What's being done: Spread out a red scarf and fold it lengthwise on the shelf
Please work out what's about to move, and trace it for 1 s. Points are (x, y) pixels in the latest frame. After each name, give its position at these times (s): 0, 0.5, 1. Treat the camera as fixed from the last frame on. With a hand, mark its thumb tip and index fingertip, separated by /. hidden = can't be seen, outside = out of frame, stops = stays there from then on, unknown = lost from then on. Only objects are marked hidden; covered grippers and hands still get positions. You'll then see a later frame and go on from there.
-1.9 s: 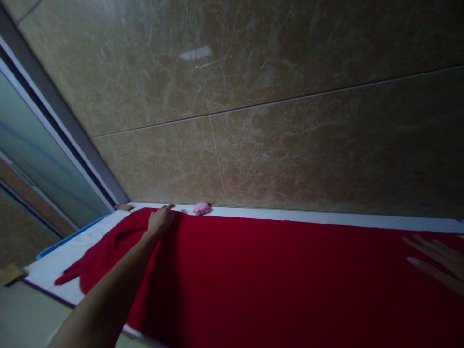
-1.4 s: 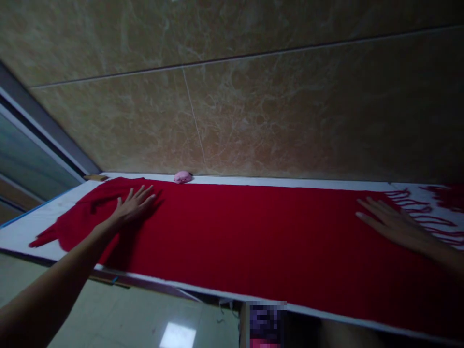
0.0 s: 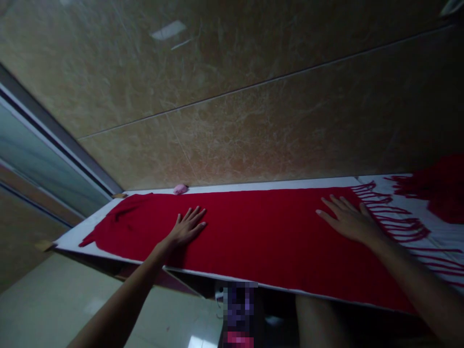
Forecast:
left hand: (205, 222)/(205, 210) (210, 221)/(209, 208) (244, 190)/(244, 184)
right hand: (318, 211)/(322, 199) (325, 207)/(326, 196) (298, 191)/(303, 185)

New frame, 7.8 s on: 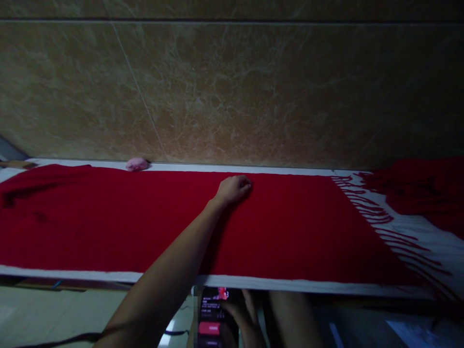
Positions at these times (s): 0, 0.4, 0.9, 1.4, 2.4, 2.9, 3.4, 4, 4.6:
right hand: (223, 323)/(220, 302) (233, 319)/(235, 288) (233, 332)/(235, 293) unknown

